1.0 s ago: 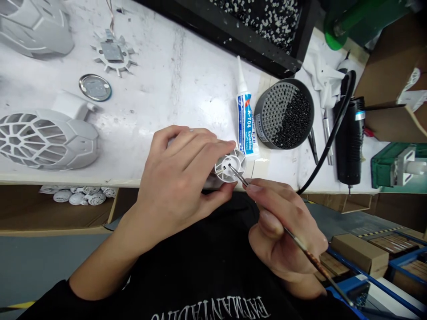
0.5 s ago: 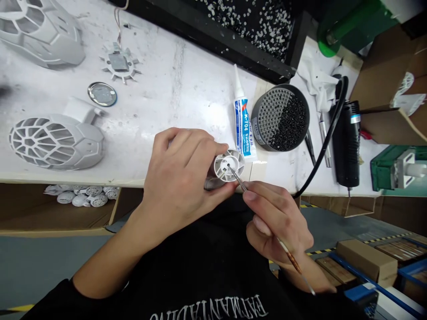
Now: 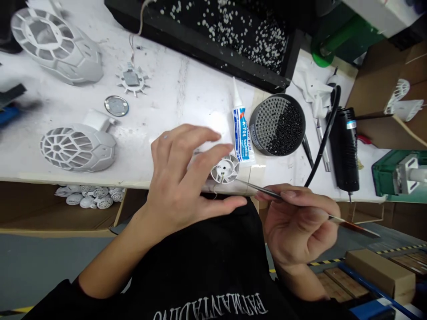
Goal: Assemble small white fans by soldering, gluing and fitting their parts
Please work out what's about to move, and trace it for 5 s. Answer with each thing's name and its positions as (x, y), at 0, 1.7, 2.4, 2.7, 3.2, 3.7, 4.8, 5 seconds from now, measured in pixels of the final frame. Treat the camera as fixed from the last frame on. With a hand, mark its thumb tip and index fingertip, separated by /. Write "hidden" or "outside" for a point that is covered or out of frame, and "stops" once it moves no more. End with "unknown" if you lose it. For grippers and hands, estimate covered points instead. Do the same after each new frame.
white round fan housing with motor and wire: (225, 166) (225, 166) (229, 153) (232, 143) (268, 178) (201, 153) (204, 150) (204, 150)
small white fan impeller: hidden hidden hidden (183, 148) (157, 169) hidden (207, 221) (199, 212)
thin metal hand tool: (307, 208) (375, 143) hidden hidden hidden hidden hidden hidden
left hand: (240, 195)/(229, 156) (191, 256)/(202, 266) (170, 102)/(209, 84) (169, 120)/(191, 106) (129, 143)/(166, 126) unknown
right hand: (311, 213)/(289, 200) (350, 149)/(367, 119) unknown

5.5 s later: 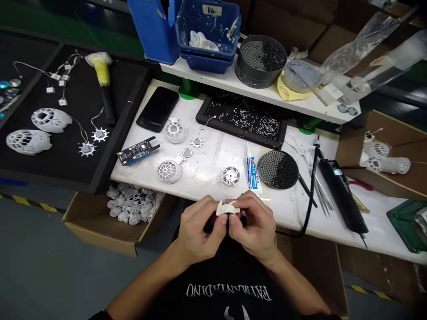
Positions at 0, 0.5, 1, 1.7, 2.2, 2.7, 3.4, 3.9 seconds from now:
white round fan housing with motor and wire: (230, 176) (230, 176) (258, 186) (236, 176) stops
small white fan impeller: (227, 209) (222, 195) (221, 184) (218, 189) (225, 189) (230, 193) (227, 197) (225, 198)
left hand: (225, 217)/(229, 217) (218, 197)/(216, 205) (217, 183)/(212, 194) (212, 184)/(209, 198) (216, 197)/(218, 182) (217, 200)/(229, 197) (225, 202)/(229, 196) (223, 204)/(227, 197)
right hand: (231, 215)/(230, 208) (237, 194)/(237, 174) (244, 190)/(258, 165) (225, 198)/(231, 167) (226, 203)/(227, 175) (227, 205)/(226, 181) (233, 205)/(227, 189) (230, 202)/(226, 192)

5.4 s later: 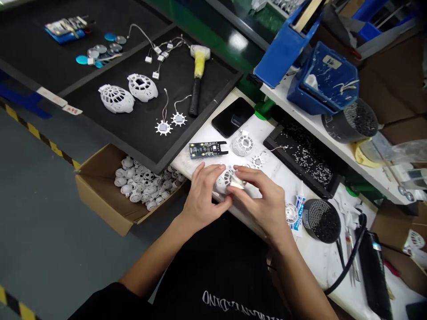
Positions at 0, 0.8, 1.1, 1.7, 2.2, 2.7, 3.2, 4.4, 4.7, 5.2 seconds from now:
white round fan housing with motor and wire: (290, 213) (290, 213) (290, 213) (290, 213) (290, 213) (290, 213) (290, 213) (290, 213) (290, 213) (311, 218)
small white fan impeller: (236, 183) (265, 189) (250, 182) (244, 182) (240, 182) (276, 192) (343, 255) (285, 241) (280, 240) (271, 204)
white lattice fan shell: (225, 180) (252, 199) (239, 189) (226, 185) (231, 188) (229, 181) (236, 180) stops
left hand: (230, 193)/(226, 167) (265, 221)/(258, 183) (248, 200)/(243, 181) (231, 201)/(233, 173) (238, 204)/(238, 171) (230, 191)/(232, 164) (327, 262)/(376, 255) (287, 248)/(289, 244) (284, 246)/(283, 241) (274, 201)/(273, 187)
right hand: (232, 190)/(236, 177) (274, 196)/(268, 182) (253, 191)/(253, 178) (233, 195)/(229, 182) (235, 197)/(232, 186) (278, 204)/(275, 180) (361, 259)/(356, 244) (293, 254)/(288, 252) (288, 252)/(284, 252) (332, 240)/(333, 206)

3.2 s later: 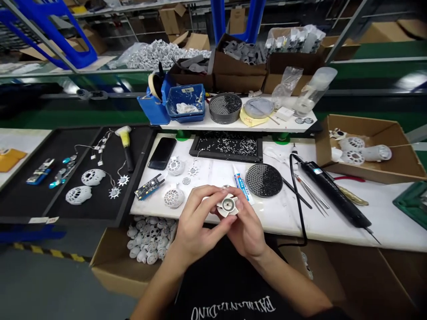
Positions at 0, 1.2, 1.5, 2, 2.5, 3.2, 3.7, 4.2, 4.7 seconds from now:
white round fan housing with motor and wire: (226, 194) (226, 194) (226, 194) (234, 189) (254, 204) (261, 208) (254, 202) (251, 222) (386, 242)
small white fan impeller: (228, 205) (225, 219) (220, 220) (212, 196) (211, 195) stops
left hand: (227, 216)/(227, 194) (224, 223)/(225, 219) (219, 223)/(220, 220) (207, 193)/(208, 183) (264, 228)/(249, 177) (274, 230)/(257, 175) (255, 216)/(256, 190) (249, 230)/(247, 198) (410, 266)/outside
right hand: (236, 201)/(226, 193) (231, 225)/(229, 226) (224, 226)/(226, 227) (237, 197)/(234, 172) (267, 211)/(241, 191) (279, 223)/(255, 206) (259, 202)/(263, 199) (249, 199)/(251, 208) (426, 220)/(399, 224)

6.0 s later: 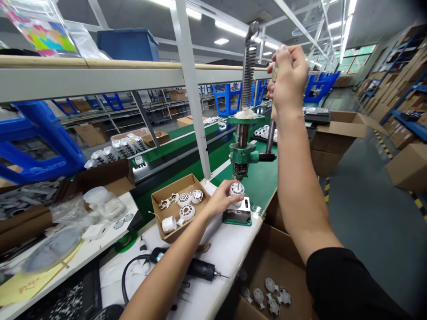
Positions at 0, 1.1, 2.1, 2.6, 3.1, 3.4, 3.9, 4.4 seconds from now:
white round fan housing with motor and wire: (236, 190) (239, 196) (239, 195) (240, 196) (235, 196) (235, 199) (208, 243) (204, 293)
hand press lever with taped grip: (275, 98) (245, 207) (251, 216) (219, 244) (275, 108) (275, 103) (276, 108) (276, 109)
left hand: (244, 198)/(240, 183) (247, 203)/(241, 188) (247, 203)/(240, 186) (247, 203)/(241, 187) (243, 199)/(235, 191) (242, 198)/(236, 198) (203, 270)/(228, 222) outside/(227, 263)
right hand: (292, 49)/(277, 61) (269, 225)/(281, 200) (267, 221)/(277, 199) (269, 236)/(271, 220) (301, 30)/(275, 62) (295, 46)/(276, 69) (289, 49)/(275, 70) (293, 47)/(275, 70)

